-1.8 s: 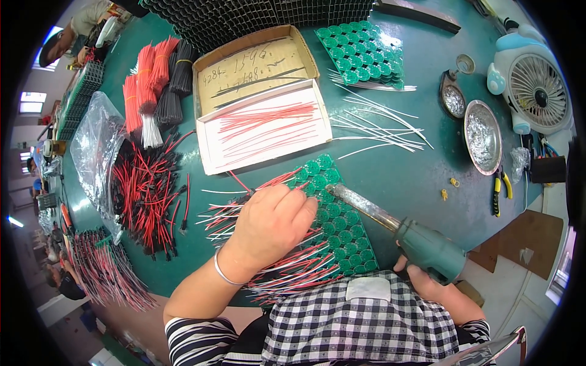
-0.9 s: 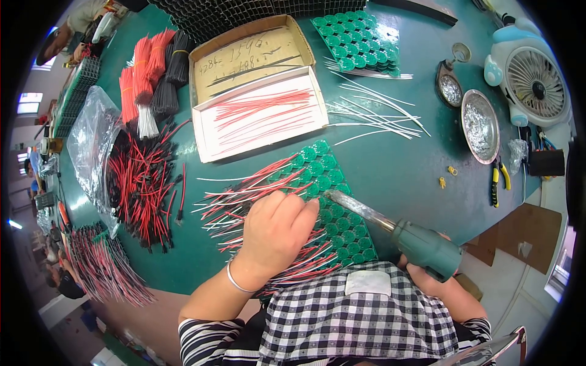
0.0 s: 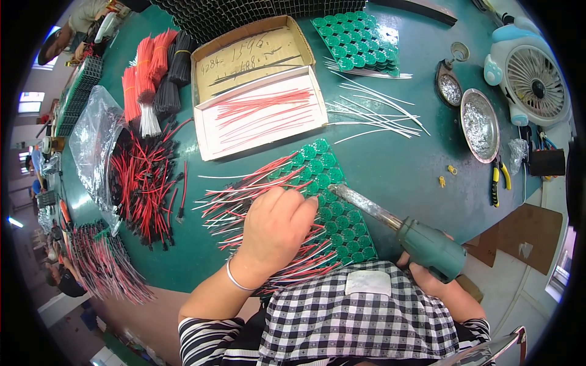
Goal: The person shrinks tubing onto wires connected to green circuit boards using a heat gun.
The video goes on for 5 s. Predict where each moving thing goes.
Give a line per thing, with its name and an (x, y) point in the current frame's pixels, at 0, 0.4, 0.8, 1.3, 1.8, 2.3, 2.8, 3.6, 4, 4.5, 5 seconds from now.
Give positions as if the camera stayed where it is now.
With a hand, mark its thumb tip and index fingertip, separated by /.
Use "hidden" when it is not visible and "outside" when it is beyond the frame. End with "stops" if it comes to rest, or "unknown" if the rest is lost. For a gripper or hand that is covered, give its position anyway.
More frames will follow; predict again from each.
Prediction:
green soldering gun: (412, 233) (406, 235) (400, 233) (496, 209) (504, 195) (414, 233) (406, 234) (433, 222) (436, 219) (439, 211) (437, 204)
left hand: (302, 214)/(312, 203) (304, 211)/(312, 202) (303, 212)/(311, 202) (304, 210)/(307, 203) (301, 208)/(309, 201) (307, 211)/(315, 201) (307, 210)/(315, 200) (294, 213)/(294, 204) (272, 231)/(284, 219) (251, 236)/(253, 233) (176, 210)/(171, 208)
right hand: (407, 259)/(400, 253) (405, 260)/(399, 257) (402, 260)/(398, 257) (478, 238)/(485, 212) (485, 229)/(490, 201) (410, 263)/(401, 247) (406, 258)/(398, 252) (421, 256)/(416, 230) (423, 255)/(421, 227) (426, 247)/(424, 220) (427, 243)/(428, 212)

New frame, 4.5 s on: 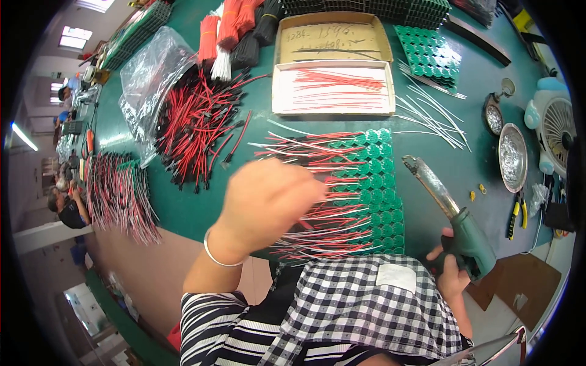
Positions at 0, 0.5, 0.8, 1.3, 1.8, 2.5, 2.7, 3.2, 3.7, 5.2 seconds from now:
green soldering gun: (463, 224) (465, 214) (452, 188) (449, 182) (440, 179) (441, 252) (434, 249) (430, 247) (439, 250) (452, 252)
small bunch of red connector wires: hidden (242, 143) (250, 133) (307, 184) (308, 187) hidden hidden hidden hidden (364, 195)
left hand: (305, 191)/(310, 186) (221, 159)/(216, 157) (255, 136)/(245, 131) (311, 170)/(309, 167) (314, 174)/(312, 170) (348, 201)/(361, 191) (350, 203)/(363, 193) (351, 203)/(365, 192) (350, 203)/(363, 193) (360, 195)/(362, 189)
right hand: (445, 255)/(449, 230) (450, 248)/(454, 221) (447, 227)/(436, 204) (452, 221)/(434, 199) (441, 217)/(422, 192) (425, 268)/(424, 260) (426, 263)/(424, 260) (424, 264)/(422, 261) (424, 266)/(421, 259) (432, 282)/(438, 254)

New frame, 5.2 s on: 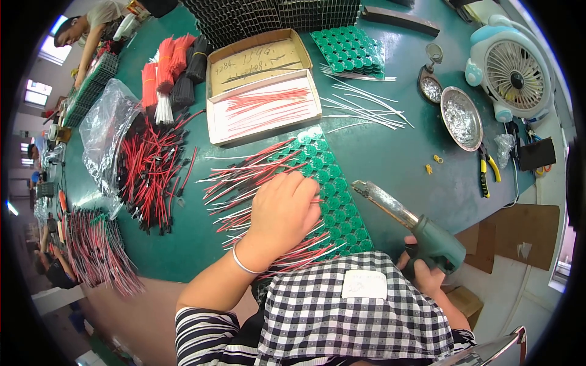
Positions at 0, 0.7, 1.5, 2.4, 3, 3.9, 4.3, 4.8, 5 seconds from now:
green soldering gun: (426, 231) (411, 249) (399, 247) (402, 246) (400, 244) (429, 219) stops
small bunch of red connector wires: hidden hidden hidden hidden hidden hidden (176, 174) (186, 184) (188, 198)
left hand: (311, 200)/(311, 194) (306, 217)/(314, 210) (312, 216)/(320, 210) (311, 215)/(317, 209) (311, 213)/(317, 210) (201, 148)/(193, 148) (167, 163)/(160, 169) (185, 198)/(177, 201) (192, 216)/(182, 211)
right hand: (414, 265)/(412, 237) (398, 266)/(399, 251) (392, 275)/(391, 255) (394, 270)/(397, 247) (393, 272)/(392, 253) (424, 254)/(424, 221) (423, 253)/(425, 221) (415, 255)/(417, 224) (416, 255)/(418, 224)

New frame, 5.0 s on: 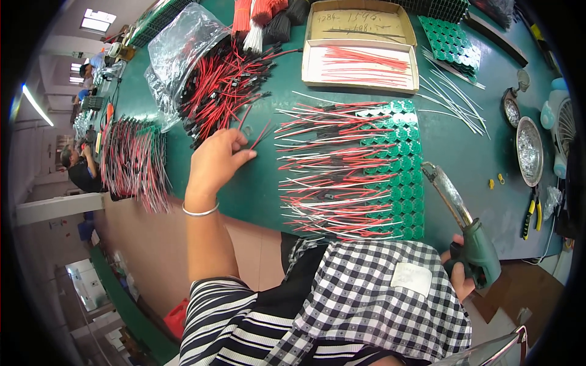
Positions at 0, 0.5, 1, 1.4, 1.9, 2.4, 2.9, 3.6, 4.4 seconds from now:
green soldering gun: (474, 232) (461, 241) (450, 260) (446, 257) (442, 255) (447, 259) (443, 255) (452, 259) (450, 269)
small bunch of red connector wires: (251, 132) (243, 119) (380, 207) (383, 211) hidden hidden hidden hidden hidden
left hand: (249, 151)/(240, 144) (247, 131)/(241, 128) (371, 198)/(382, 193) (376, 201)/(387, 198) (381, 200)/(388, 197) (377, 198)/(386, 197) (374, 197)/(385, 194) (375, 196)/(383, 193) (376, 212)/(387, 207)
right hand: (452, 265)/(463, 236) (441, 271)/(450, 241) (430, 284)/(437, 266) (435, 274)/(435, 258) (434, 274)/(436, 257) (434, 273)/(441, 253) (431, 275)/(435, 258) (431, 278)/(435, 265) (434, 287)/(438, 274)

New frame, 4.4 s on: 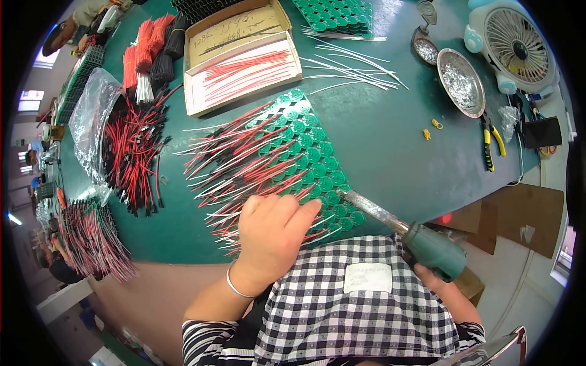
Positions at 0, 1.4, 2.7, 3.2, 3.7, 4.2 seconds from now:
green soldering gun: (418, 237) (407, 238) (443, 217) (408, 232) (411, 235) (441, 207)
left hand: (304, 215)/(312, 206) (311, 211)/(315, 208) (308, 206)/(311, 206) (307, 204)/(310, 205) (307, 203)/(310, 203) (256, 181)/(248, 180)
right hand: (407, 261)/(405, 247) (401, 258)/(398, 245) (432, 241)/(430, 221) (400, 257)/(397, 243) (405, 251)/(398, 241) (426, 240)/(423, 209)

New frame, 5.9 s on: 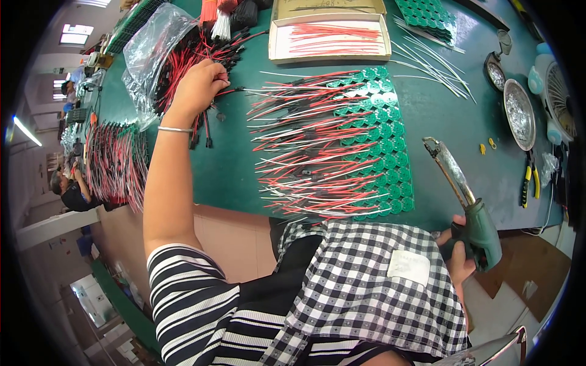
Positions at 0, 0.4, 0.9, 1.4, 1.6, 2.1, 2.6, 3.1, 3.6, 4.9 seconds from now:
green soldering gun: (476, 214) (470, 214) (448, 249) (436, 248) (434, 246) (447, 248) (439, 249) (436, 246) (447, 248) (437, 256)
small bunch of red connector wires: (218, 94) (268, 131) (364, 210) (364, 213) (363, 213) (363, 212) (368, 209) (368, 209) (369, 209) hidden
left hand: (220, 82)/(218, 77) (245, 74)/(263, 58) (356, 199)/(365, 192) (363, 195)/(357, 200) (363, 196)/(358, 200) (362, 197)/(360, 197) (357, 198)/(361, 199) (357, 196)/(360, 199) (358, 196)/(361, 199) (361, 213)/(373, 206)
right hand: (456, 241)/(459, 214) (450, 243)/(455, 214) (434, 269)/(434, 258) (430, 270)/(430, 258) (430, 268)/(429, 256) (431, 267)/(434, 253) (429, 270)/(432, 256) (429, 269)/(429, 256) (431, 265)/(432, 253) (431, 276)/(433, 263)

